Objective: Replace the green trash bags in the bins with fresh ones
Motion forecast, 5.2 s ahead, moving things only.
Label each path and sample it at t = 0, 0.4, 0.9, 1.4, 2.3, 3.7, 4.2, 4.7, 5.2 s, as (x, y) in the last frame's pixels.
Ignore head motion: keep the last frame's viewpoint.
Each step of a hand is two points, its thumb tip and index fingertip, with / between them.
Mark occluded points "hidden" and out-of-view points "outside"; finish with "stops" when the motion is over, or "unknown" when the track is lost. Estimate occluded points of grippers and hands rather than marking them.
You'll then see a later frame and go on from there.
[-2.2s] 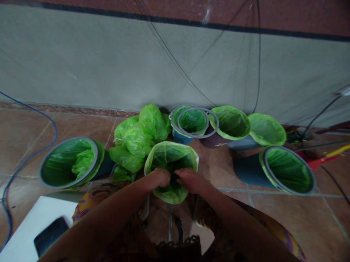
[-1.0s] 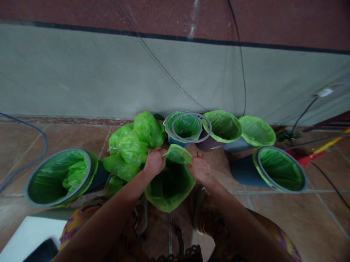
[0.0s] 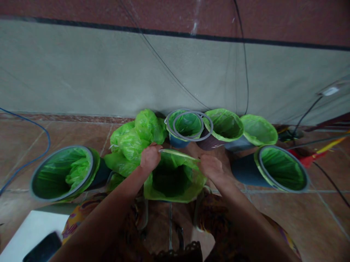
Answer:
green trash bag: (174, 177) (175, 182) (175, 182) (175, 182) (182, 181) (183, 175) (180, 165) (180, 170) (184, 175)
left hand: (159, 151)/(162, 152) (175, 159)/(176, 157) (175, 159)/(176, 161) (172, 158)/(172, 159) (172, 159)/(177, 160) (161, 159)/(165, 160) (150, 152)/(151, 152) (146, 150)/(149, 149) (164, 152)/(167, 153)
right hand: (200, 162)/(200, 164) (182, 161)/(180, 158) (184, 160)/(181, 155) (184, 158)/(182, 159) (183, 159)/(179, 159) (189, 154)/(185, 154) (205, 152)/(201, 152) (212, 161)/(215, 160) (187, 163)/(187, 152)

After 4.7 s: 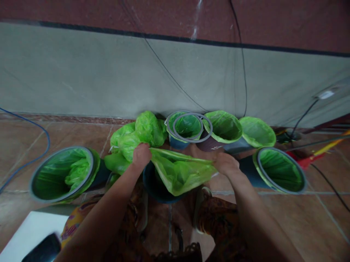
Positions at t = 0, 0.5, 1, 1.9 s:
green trash bag: (180, 171) (184, 176) (185, 178) (175, 186)
left hand: (147, 151)/(149, 150) (165, 153)/(167, 155) (170, 161)/(173, 162) (163, 151)/(163, 151)
right hand: (211, 162)/(214, 161) (187, 164)/(186, 153) (183, 160)/(179, 159) (188, 162)/(187, 157)

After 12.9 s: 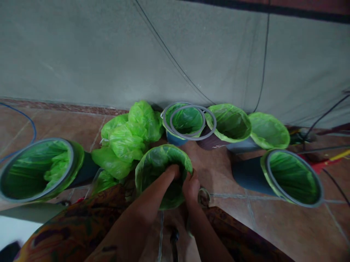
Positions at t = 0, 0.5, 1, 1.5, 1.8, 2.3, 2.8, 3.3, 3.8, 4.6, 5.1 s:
right hand: (190, 172)/(192, 169) (185, 153)/(185, 149) (181, 158)/(184, 153) (187, 149)/(184, 149) (180, 148)/(178, 148) (178, 158)/(177, 153) (183, 169)/(189, 166) (188, 152)/(185, 150) (180, 160)/(181, 156) (173, 152)/(173, 149) (188, 160)/(191, 157)

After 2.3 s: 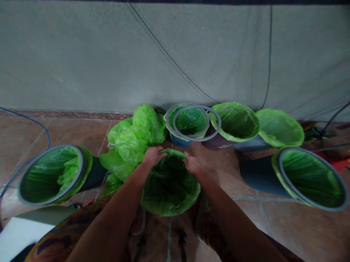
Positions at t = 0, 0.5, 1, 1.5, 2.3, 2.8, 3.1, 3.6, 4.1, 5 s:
green trash bag: (171, 183) (163, 177) (163, 175) (162, 176) (166, 178) (171, 173) stops
dark blue bin: (171, 183) (164, 180) (164, 179) (164, 179) (166, 179) (170, 176) stops
gray bin rim ring: (197, 123) (197, 123) (197, 123) (197, 123) (197, 123) (197, 123) (197, 123) (197, 123) (196, 124) (183, 155)
left hand: (166, 154)/(164, 153) (171, 157)/(170, 147) (182, 160)/(182, 161) (181, 167)/(182, 168) (159, 151)/(159, 148) (165, 153)/(163, 140) (157, 140)/(158, 145) (155, 157)/(155, 148) (148, 146)/(152, 151) (148, 152)/(146, 141)
right hand: (183, 160)/(182, 154) (188, 171)/(194, 167) (192, 153)/(189, 151) (185, 162)/(186, 157) (177, 153)/(177, 150) (193, 161)/(196, 158) (192, 155)/(193, 149) (193, 157)/(195, 153) (207, 139)/(203, 143) (203, 169)/(201, 173)

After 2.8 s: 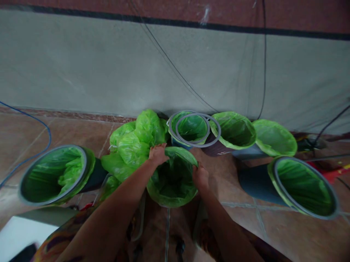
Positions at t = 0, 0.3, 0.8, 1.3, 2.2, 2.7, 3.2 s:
gray bin rim ring: (199, 130) (199, 130) (199, 130) (198, 131) (186, 159) (174, 172) (173, 174)
left hand: (168, 157)/(165, 144) (160, 145)/(160, 149) (158, 161)/(158, 152) (151, 150)/(155, 155) (152, 156)/(149, 145) (151, 163)/(150, 166) (147, 167)/(148, 167)
right hand: (194, 166)/(197, 164) (193, 160)/(194, 154) (195, 162)/(196, 159) (208, 146)/(204, 149) (205, 174)/(203, 177) (197, 178)/(196, 184) (196, 180)/(195, 186)

